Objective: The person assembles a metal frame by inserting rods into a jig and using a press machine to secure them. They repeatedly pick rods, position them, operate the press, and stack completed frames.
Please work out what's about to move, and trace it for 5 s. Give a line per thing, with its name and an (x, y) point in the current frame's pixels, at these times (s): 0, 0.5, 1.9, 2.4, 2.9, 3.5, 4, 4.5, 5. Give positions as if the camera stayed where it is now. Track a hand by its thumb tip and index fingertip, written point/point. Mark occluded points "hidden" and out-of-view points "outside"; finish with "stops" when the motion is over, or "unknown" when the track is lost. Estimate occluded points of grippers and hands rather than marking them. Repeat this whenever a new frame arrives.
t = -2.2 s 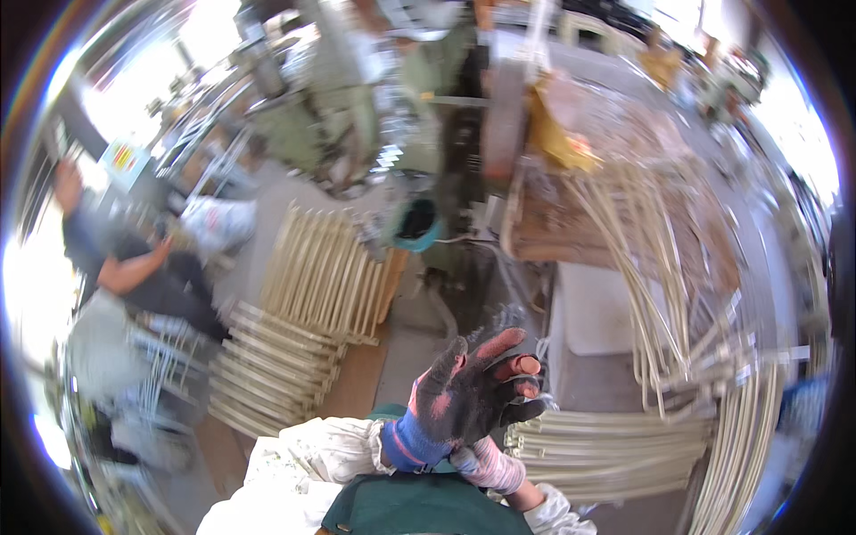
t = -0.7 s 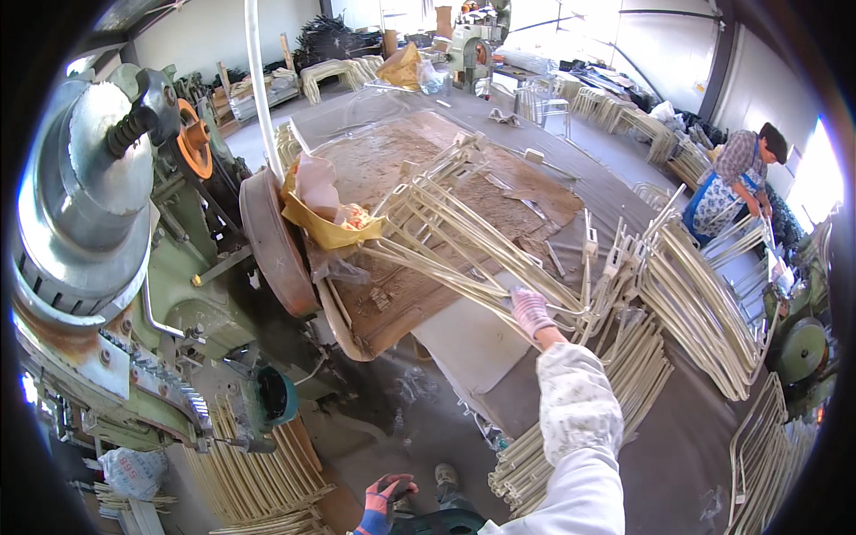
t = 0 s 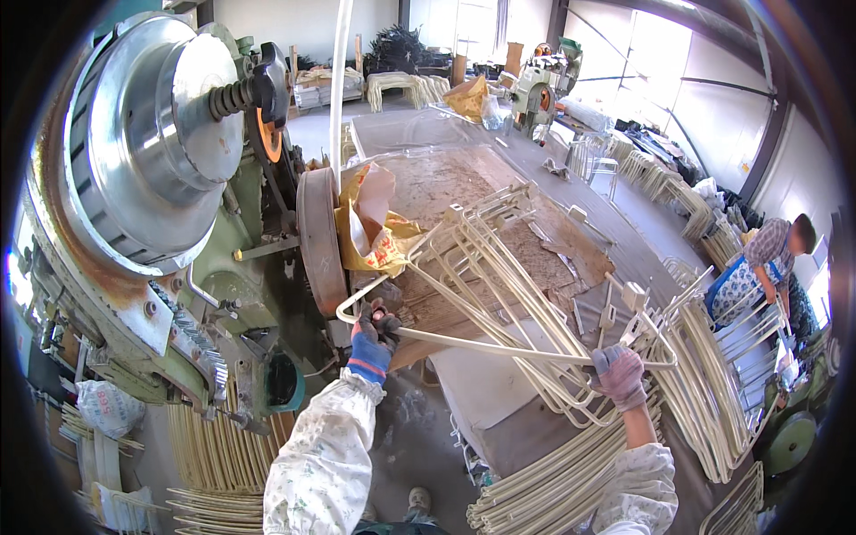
cream U-shaped metal tube frame with brackets: (488, 348) (677, 267) (186, 436) (282, 517) outside outside outside outside outside
left hand: (360, 302)/(375, 305) (620, 186)/(651, 133) unknown
right hand: (596, 369)/(601, 361) (732, 399)/(743, 387) unknown

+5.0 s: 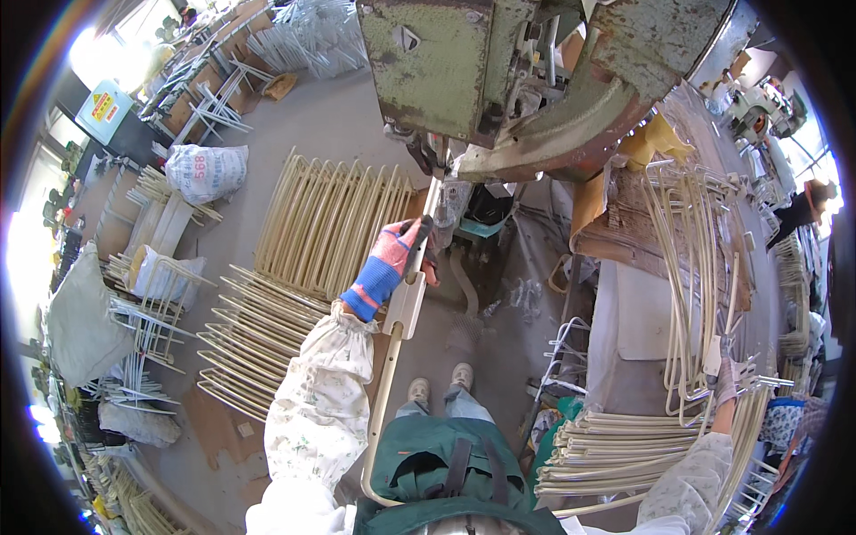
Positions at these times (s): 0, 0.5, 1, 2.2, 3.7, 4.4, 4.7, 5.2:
cream U-shaped metal tube frame with brackets: (555, 512) (555, 520) (542, 531) outside outside (637, 512) outside outside
left hand: (425, 219)/(431, 241) (425, 229)/(428, 255) (438, 238)/(436, 263) (580, 308)/(595, 299) (641, 474)/(637, 457) outside (528, 444)/(537, 441) (553, 315)/(555, 325)
right hand: (726, 350)/(717, 364) (721, 351)/(713, 365) (730, 364)/(721, 375) (741, 444)/(726, 451) outside unknown

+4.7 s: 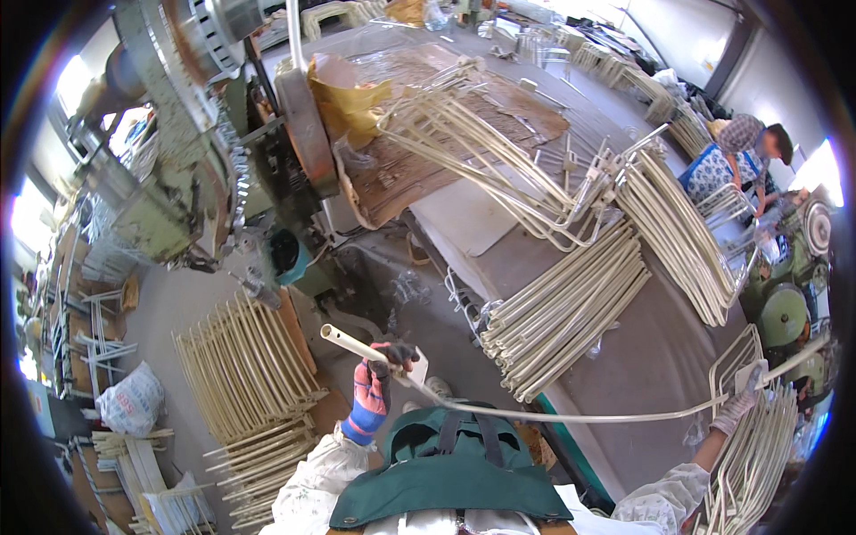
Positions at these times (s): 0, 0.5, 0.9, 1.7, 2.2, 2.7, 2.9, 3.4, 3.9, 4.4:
cream U-shaped metal tube frame with brackets: (575, 419) (560, 422) (567, 410) (537, 414) (532, 415) (526, 461) (558, 459) (541, 451) (581, 472) (614, 452)
small pointed metal hand tool: hidden hidden hidden hidden hidden hidden hidden (647, 518) (682, 439) (659, 337)
left hand: (378, 367)/(398, 363) (343, 280)/(356, 285) (349, 193)/(341, 160) (424, 187)/(427, 205) (458, 235)/(455, 249) (532, 244)/(528, 250) (579, 284)/(580, 286) (585, 317)/(583, 319) (609, 338)/(602, 319) (624, 348)/(622, 321)
right hand: (758, 369)/(761, 366) (725, 351)/(723, 351) (701, 324)/(694, 336) (653, 385)/(649, 389) (630, 405)/(626, 406) (607, 499)/(595, 502) (625, 512)/(617, 515) (644, 518)/(649, 519) (681, 445)/(682, 439) (660, 343)/(659, 341)

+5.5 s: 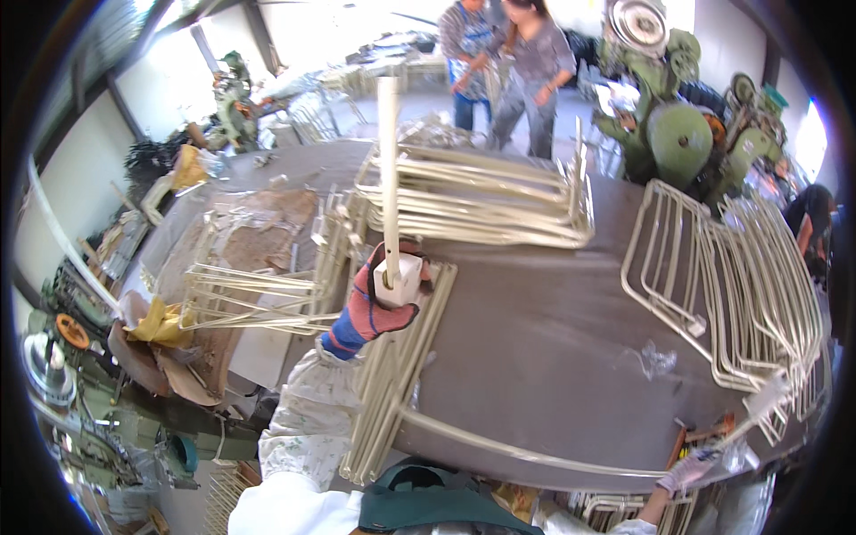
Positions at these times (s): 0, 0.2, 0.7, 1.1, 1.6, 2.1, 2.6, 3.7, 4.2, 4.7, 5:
cream U-shaped metal tube frame with brackets: (535, 457) (637, 382) (648, 305) (624, 389) (550, 493) (551, 441) (543, 295) (509, 346) (504, 346) (507, 352) (501, 344)
small pointed metal hand tool: hidden hidden hidden hidden hidden hidden hidden outside outside (595, 522) (608, 506)
left hand: (415, 309)/(417, 248) (392, 319)/(362, 270) (402, 366)/(383, 351) (403, 370)/(392, 313) (419, 336)/(413, 293) (415, 231)/(435, 195) (443, 235)/(468, 178) (496, 493)/(510, 489) (493, 494)/(510, 491) (555, 503)/(556, 498) (585, 502)/(579, 504)
right hand: (704, 462)/(716, 459) (735, 443)/(746, 445) (749, 415)/(762, 413) (751, 416)/(765, 414) (725, 433)/(739, 422) (714, 365)/(721, 358) (696, 254)/(697, 251) outside outside/(549, 534) (597, 522)/(599, 520) (609, 508)/(607, 512)

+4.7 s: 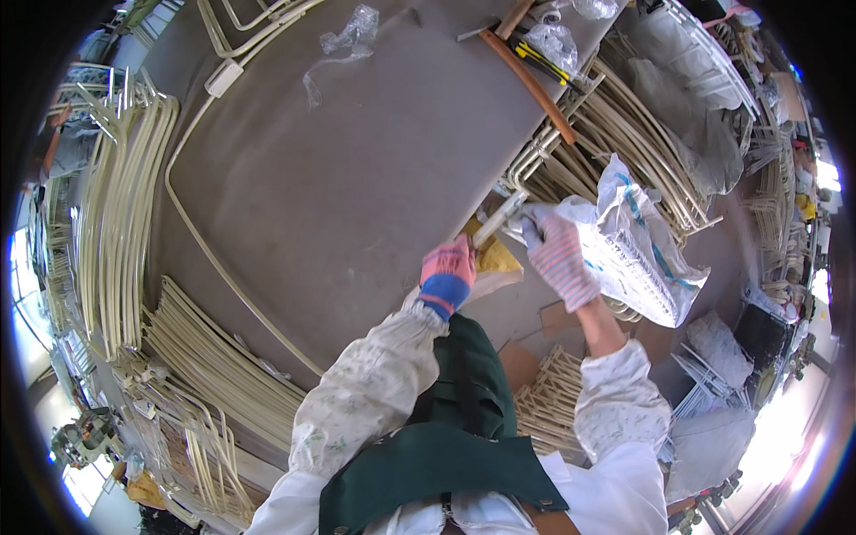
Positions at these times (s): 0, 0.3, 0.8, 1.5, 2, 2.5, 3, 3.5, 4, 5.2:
cream U-shaped metal tube frame with brackets: (227, 278) (237, 260) (230, 279) (233, 299) (231, 299) (235, 302) (237, 301) (224, 303) (170, 321) (264, 441)
small pointed metal hand tool: (527, 225) (520, 179) (523, 160) (511, 112) (485, 113) (497, 119) (484, 107) (539, 126) (470, 104) (454, 101)
left hand: (471, 250)/(465, 244) (500, 198)/(499, 204) (498, 185)/(490, 190) (476, 162)/(465, 146) (475, 162)/(465, 147) (477, 163)/(470, 150) (481, 162)/(472, 149) (465, 168)/(453, 159) (378, 129)/(405, 138) (239, 169)/(295, 152)
right hand: (527, 223)/(526, 217) (524, 180)/(530, 184) (522, 159)/(529, 163) (501, 114)/(510, 120) (489, 119)/(494, 121) (494, 128)/(500, 133) (487, 112)/(494, 113) (546, 119)/(546, 112) (481, 120)/(480, 90) (482, 106)/(482, 89)

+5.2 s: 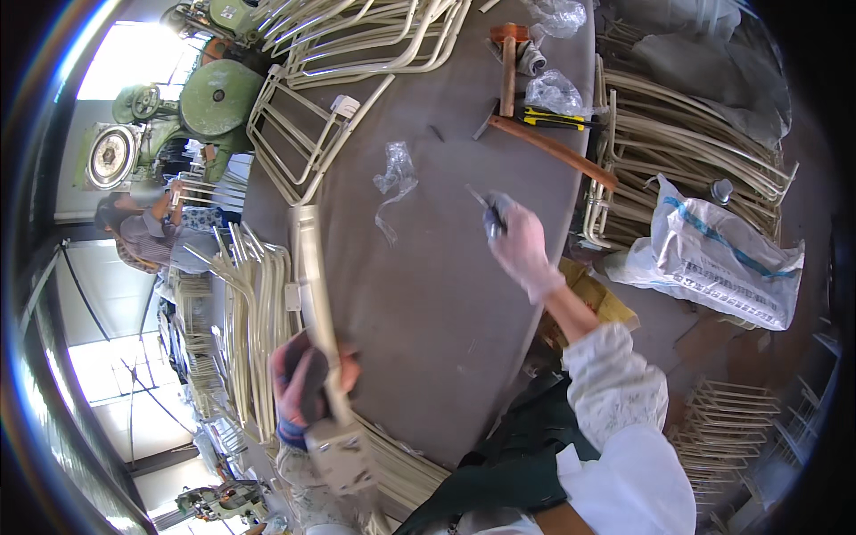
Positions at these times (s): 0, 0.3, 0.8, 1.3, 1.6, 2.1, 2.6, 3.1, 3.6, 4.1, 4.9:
cream U-shaped metal tube frame with brackets: (334, 461) (353, 419) (330, 442) (249, 534) outside (479, 533) (512, 512) outside (474, 527) (484, 527) outside
small pointed metal hand tool: (488, 209) (501, 161) hidden hidden hidden hidden hidden hidden hidden hidden hidden
left hand: (319, 339)/(347, 323) (452, 282)/(460, 251) (413, 367)/(378, 303) (213, 533)/(203, 523) outside outside outside outside outside outside outside
right hand: (502, 212)/(497, 196) (565, 195)/(562, 171) (439, 268)/(425, 263) (326, 298)/(335, 296) (337, 285)/(335, 291) (184, 275)/(179, 261) (204, 369)/(194, 386) (287, 533)/(282, 522) (299, 495)/(299, 495) (306, 502)/(303, 495) (293, 495)/(290, 483)

